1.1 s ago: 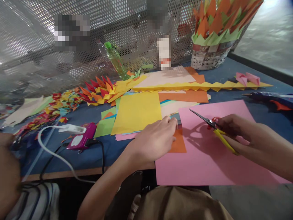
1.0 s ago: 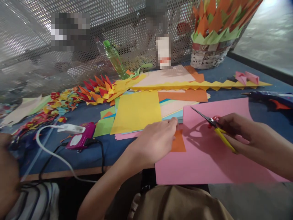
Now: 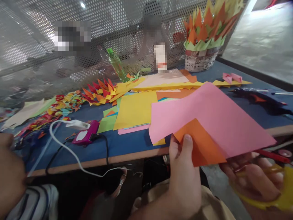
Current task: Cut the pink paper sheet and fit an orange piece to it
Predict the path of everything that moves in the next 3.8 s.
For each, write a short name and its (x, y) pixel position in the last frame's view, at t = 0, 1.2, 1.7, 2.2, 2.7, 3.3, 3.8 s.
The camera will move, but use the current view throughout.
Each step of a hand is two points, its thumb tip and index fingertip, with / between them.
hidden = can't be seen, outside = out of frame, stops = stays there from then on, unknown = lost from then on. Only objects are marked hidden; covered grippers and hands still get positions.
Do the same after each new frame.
large pink paper sheet: (208, 119) (178, 129) (172, 126) (177, 123) (189, 137) (186, 123) (187, 128)
small orange paper piece: (201, 145) (212, 154) (224, 154) (225, 144) (233, 154) (234, 135) (241, 142)
scissors with red and yellow handles: (268, 164) (250, 154) (258, 156) (267, 152) (277, 147) (248, 122) (258, 132)
left hand: (188, 133)/(180, 128) (208, 164)/(210, 146) (224, 144)/(223, 134) (223, 135)/(221, 133) (219, 146)/(221, 129) (220, 147)/(222, 133) (227, 163)/(232, 145)
right hand: (241, 166)/(242, 162) (224, 154)/(230, 153) (231, 156)/(239, 153) unknown

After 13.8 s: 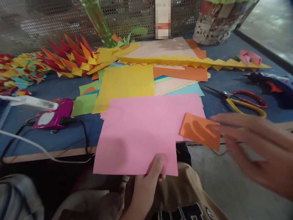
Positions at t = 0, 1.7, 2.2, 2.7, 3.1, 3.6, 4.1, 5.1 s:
large pink paper sheet: (146, 131) (145, 132) (145, 136) (161, 55) (165, 52) (154, 79) (148, 73) (148, 123)
small orange paper piece: (201, 131) (192, 124) (214, 103) (220, 108) stops
left hand: (160, 154)/(160, 176) (158, 154)/(157, 170) (147, 156)/(152, 171) (105, 116)/(7, 55) (100, 68)/(107, 68) (86, 68)/(88, 72) (90, 76)/(97, 75) (106, 122)/(118, 125)
right hand: (224, 136)/(211, 125) (198, 144)/(187, 135) (207, 136)/(200, 114) (213, 80)/(216, 78) (204, 77)/(203, 77) unknown

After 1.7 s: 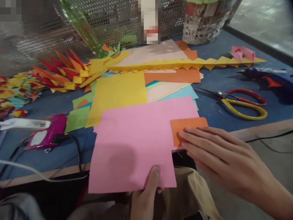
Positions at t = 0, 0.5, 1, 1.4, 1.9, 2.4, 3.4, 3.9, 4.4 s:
large pink paper sheet: (142, 141) (138, 149) (142, 67) (148, 62) (138, 91) (133, 85) (142, 134) (145, 133) (146, 133)
small orange paper piece: (189, 130) (208, 107) (214, 113) stops
left hand: (156, 165)/(158, 180) (139, 174)/(148, 186) (85, 139)/outside (78, 89)/(90, 85) (66, 89)/(73, 91) (72, 96)/(82, 91) (99, 137)/(112, 138) (99, 132)/(111, 137) (101, 136)/(112, 139)
right hand: (197, 152)/(184, 144) (205, 143)/(193, 122) (204, 84)/(207, 81) (195, 81)/(195, 80) unknown

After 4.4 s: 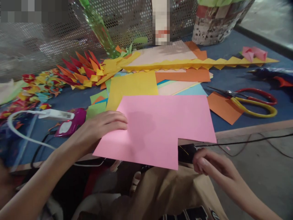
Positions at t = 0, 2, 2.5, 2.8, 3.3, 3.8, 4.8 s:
large pink paper sheet: (157, 127) (152, 123) (154, 120) (155, 123) (153, 121) (154, 123) (154, 117)
small orange paper piece: (225, 108) (225, 108) (225, 108) (235, 113) (222, 118) (207, 124) (202, 127)
left hand: (118, 127)/(126, 131) (208, 144)/(213, 139) (215, 123)/(221, 120) (229, 119)/(224, 108) outside/(264, 120) (207, 145)/(207, 133) (187, 140)/(199, 134)
right hand: (197, 158)/(195, 170) (167, 148)/(164, 167) (170, 155)/(168, 176) (174, 157)/(168, 169) (167, 158)/(166, 168) (212, 148)/(196, 150) (214, 139)/(205, 152)

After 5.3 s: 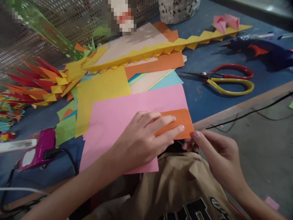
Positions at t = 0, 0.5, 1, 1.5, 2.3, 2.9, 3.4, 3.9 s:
large pink paper sheet: (128, 122) (129, 122) (132, 143) (134, 133) (141, 128) (144, 136) (144, 137) (141, 134)
small orange paper piece: (176, 124) (177, 124) (177, 128) (182, 127) (186, 121) (198, 113) (197, 114) (195, 113)
left hand: (169, 138)/(181, 129) (168, 138)/(180, 129) (172, 119)/(179, 123) (179, 108)/(184, 118) (198, 107)/(201, 104) (185, 120)/(193, 129) (186, 123)/(194, 129) (187, 119)/(193, 128)
right hand: (192, 132)/(188, 147) (192, 132)/(188, 148) (189, 133)/(188, 147) (197, 134)/(201, 143) (206, 127)/(211, 134) (212, 123)/(213, 129) (212, 125)/(216, 131) (233, 85)/(230, 74)

